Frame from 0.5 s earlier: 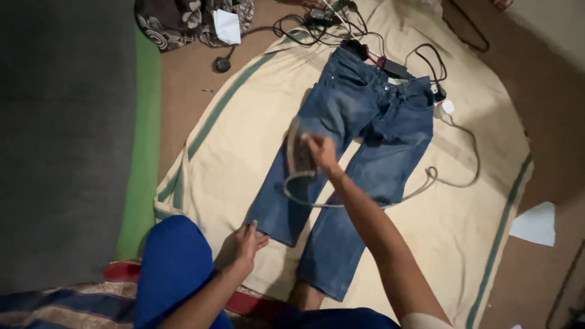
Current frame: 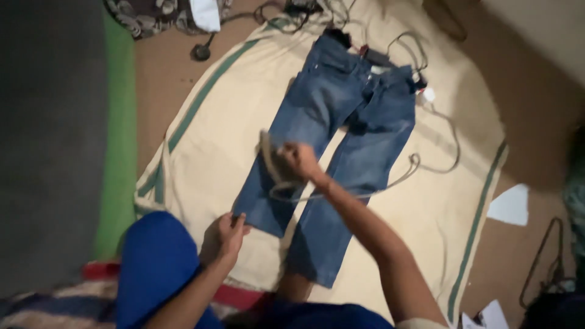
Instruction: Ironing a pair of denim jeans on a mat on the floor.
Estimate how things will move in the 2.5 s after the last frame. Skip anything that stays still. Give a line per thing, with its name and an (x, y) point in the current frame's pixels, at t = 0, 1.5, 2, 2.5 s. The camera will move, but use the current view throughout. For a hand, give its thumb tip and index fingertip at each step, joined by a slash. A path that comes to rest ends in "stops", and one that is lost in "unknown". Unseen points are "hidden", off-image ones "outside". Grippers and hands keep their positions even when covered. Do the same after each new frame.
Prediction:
corded clothes iron: (278, 163) (285, 203) (273, 180) (263, 186)
right hand: (283, 150)/(283, 146) (292, 211)/(278, 214) (276, 187)/(260, 181) (265, 189)/(254, 180)

